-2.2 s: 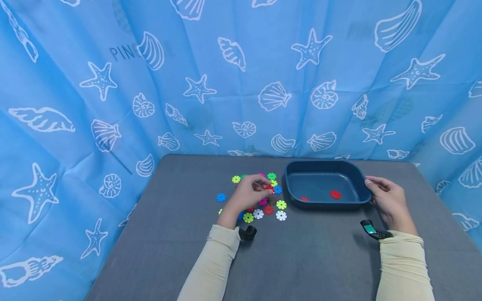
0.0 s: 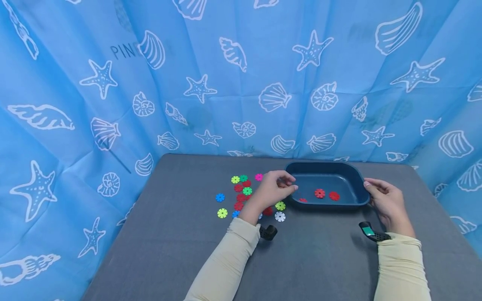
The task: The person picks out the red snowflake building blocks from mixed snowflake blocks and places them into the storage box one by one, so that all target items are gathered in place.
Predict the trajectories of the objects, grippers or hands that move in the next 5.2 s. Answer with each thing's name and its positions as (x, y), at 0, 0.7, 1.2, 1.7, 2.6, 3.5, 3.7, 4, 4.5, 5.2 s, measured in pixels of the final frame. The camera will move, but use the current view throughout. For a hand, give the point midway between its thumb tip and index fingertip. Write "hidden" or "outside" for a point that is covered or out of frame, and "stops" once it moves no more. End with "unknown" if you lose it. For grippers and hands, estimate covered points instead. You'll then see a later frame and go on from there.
left hand: (301, 185) (282, 181) (262, 180) (252, 183) (247, 188) stops

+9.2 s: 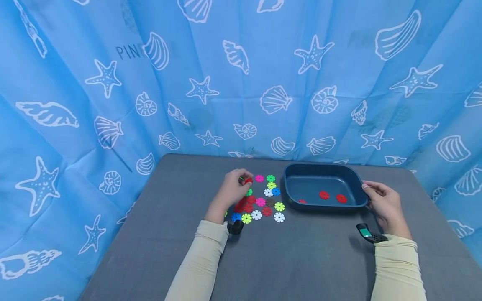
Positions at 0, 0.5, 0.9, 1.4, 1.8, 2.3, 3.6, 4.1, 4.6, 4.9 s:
red snowflake block: (248, 181) (258, 180) (267, 182) (275, 185) (281, 186) (285, 188) (308, 199) stops
left hand: (257, 180) (267, 181) (276, 184) (285, 185) (290, 187) (295, 189) (296, 188) (286, 184) (271, 181) (262, 183)

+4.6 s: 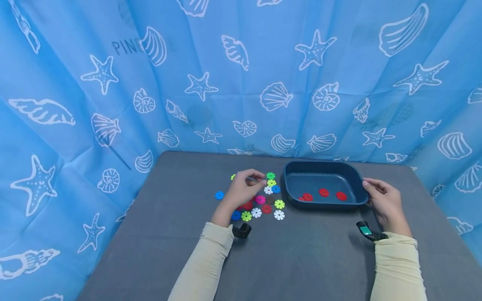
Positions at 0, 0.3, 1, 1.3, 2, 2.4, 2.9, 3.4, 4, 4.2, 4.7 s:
left hand: (271, 180) (261, 181) (249, 187) (247, 190) (249, 195) stops

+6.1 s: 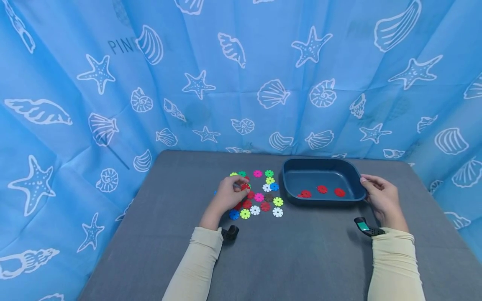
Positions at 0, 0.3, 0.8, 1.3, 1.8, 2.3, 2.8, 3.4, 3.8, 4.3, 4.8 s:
red snowflake block: (244, 186) (249, 185) (258, 183) (267, 182) (272, 181) (278, 180) (283, 181) (307, 192) stops
left hand: (254, 187) (259, 186) (268, 184) (276, 183) (281, 181) (287, 180) (293, 181) (296, 182) (288, 180) (270, 179) (251, 186)

